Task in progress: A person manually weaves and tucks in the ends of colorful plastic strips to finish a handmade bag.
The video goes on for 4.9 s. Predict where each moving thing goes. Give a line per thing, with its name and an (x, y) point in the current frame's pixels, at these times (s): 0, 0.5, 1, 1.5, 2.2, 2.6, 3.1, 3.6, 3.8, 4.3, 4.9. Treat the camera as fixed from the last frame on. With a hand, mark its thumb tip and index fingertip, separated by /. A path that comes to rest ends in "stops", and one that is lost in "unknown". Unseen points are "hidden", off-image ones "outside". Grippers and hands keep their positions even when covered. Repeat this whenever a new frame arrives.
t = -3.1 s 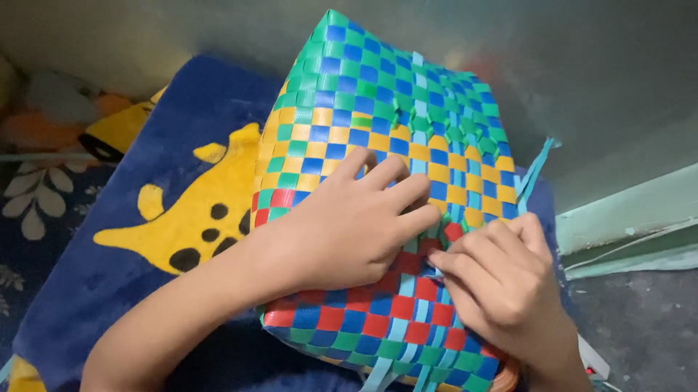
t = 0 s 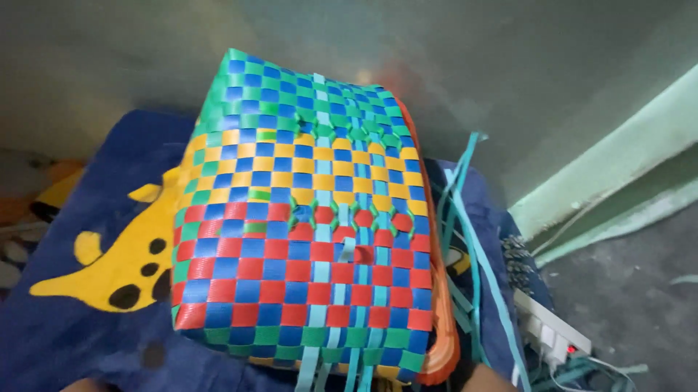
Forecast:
light blue plastic strip: (348, 250) (348, 250) (350, 250) (350, 252) (345, 238) (342, 221) (345, 205) (347, 200) (349, 193) (359, 196) (358, 194)

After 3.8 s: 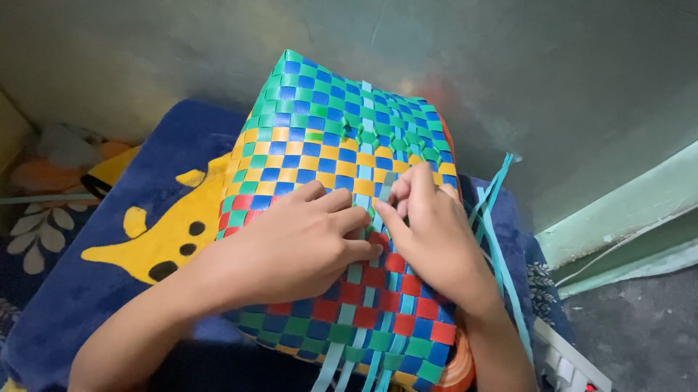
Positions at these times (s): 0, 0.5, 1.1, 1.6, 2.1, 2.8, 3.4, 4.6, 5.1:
light blue plastic strip: (384, 197) (394, 201) (393, 199) (400, 202) (396, 207) (387, 222) (382, 217) (396, 212) (390, 224)
left hand: (351, 257)/(369, 246) (352, 256)/(369, 248) (349, 252)/(364, 248) (349, 252)/(367, 246) (350, 253)/(366, 243) (347, 234)/(358, 221) (343, 224)/(342, 216) (348, 243)/(370, 224) (350, 237)/(364, 222)
right hand: (383, 204)/(403, 194) (396, 207)/(409, 200) (380, 217)/(396, 177) (385, 216)/(415, 173) (389, 218)/(395, 184) (394, 222)/(398, 219) (391, 218)/(397, 213) (388, 226)/(399, 209) (399, 237)/(400, 226)

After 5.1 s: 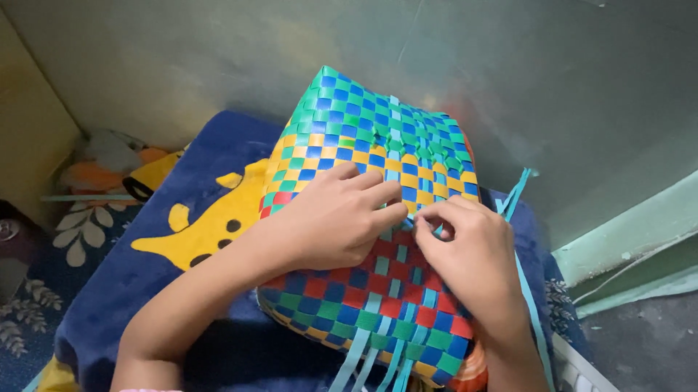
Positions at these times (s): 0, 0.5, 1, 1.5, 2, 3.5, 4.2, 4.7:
light blue plastic strip: (411, 219) (406, 214) (408, 211) (405, 212) (408, 217) (411, 185) (421, 189) (429, 167)
left hand: (378, 224)/(391, 211) (381, 225)/(392, 210) (381, 222)/(399, 202) (380, 223)/(388, 211) (376, 225)/(386, 211) (391, 228)/(389, 199) (395, 241)/(402, 193) (397, 243)/(404, 190)
right hand: (422, 226)/(423, 217) (408, 223)/(416, 228) (403, 213)/(409, 210) (405, 216)/(411, 221) (407, 221)/(415, 211) (418, 196)/(413, 173) (435, 174)/(441, 173) (414, 188)/(435, 172)

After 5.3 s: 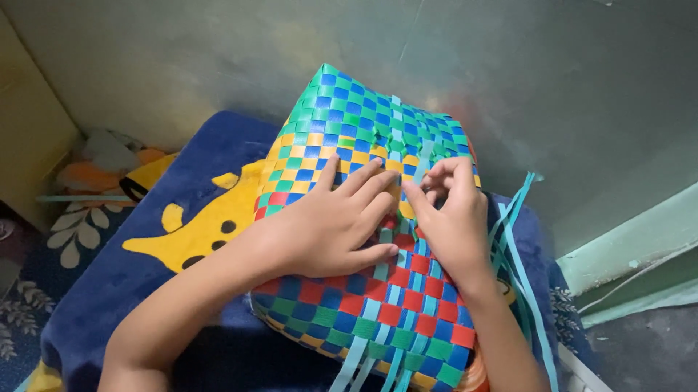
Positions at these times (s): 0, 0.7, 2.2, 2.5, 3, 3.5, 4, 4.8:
light blue plastic strip: (422, 167) (407, 181) (410, 189) (415, 184) (412, 189) (408, 186) (406, 191) (412, 183)
right hand: (408, 186)/(432, 178) (416, 194)/(420, 186) (422, 195)/(421, 189) (425, 192)/(425, 185) (420, 198)/(421, 192) (417, 186)/(420, 177) (412, 192)/(418, 193) (416, 190)/(419, 184)

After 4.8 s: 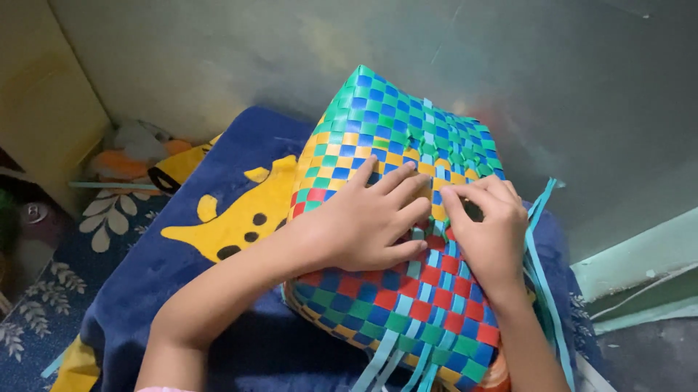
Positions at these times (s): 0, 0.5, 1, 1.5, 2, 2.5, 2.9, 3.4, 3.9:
light blue plastic strip: (444, 186) (441, 172) (442, 168) (436, 172) (441, 163) (459, 158) (454, 150) (457, 159) (468, 154)
right hand: (447, 194)/(450, 188) (432, 196)/(452, 158) (432, 195)/(455, 184) (435, 189)/(458, 185) (428, 177)/(448, 182) (450, 150)/(471, 165) (447, 158)/(467, 138) (446, 168)/(464, 141) (453, 173)/(482, 143)

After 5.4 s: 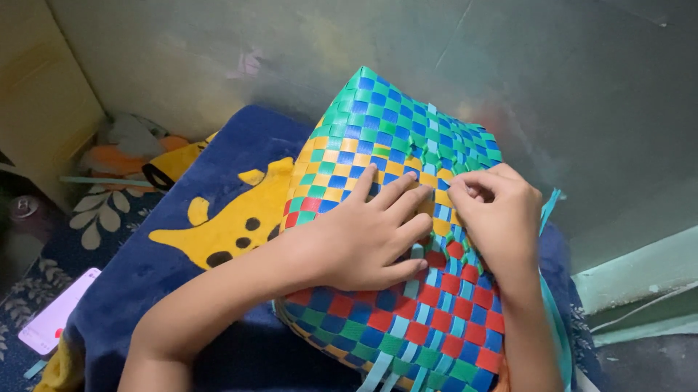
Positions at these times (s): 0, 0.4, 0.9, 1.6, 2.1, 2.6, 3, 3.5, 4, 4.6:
light blue plastic strip: (450, 183) (445, 179) (450, 185) (446, 182) (443, 181) (439, 180) (446, 162) (444, 161) (443, 149) (452, 151)
right hand: (456, 186)/(458, 181) (444, 178)/(446, 171) (450, 181)/(457, 190) (453, 179)/(452, 190) (455, 176)/(453, 187) (448, 179)/(445, 190) (462, 167)/(453, 176) (450, 118)/(446, 119) (446, 152)/(429, 119) (458, 123)/(458, 126)

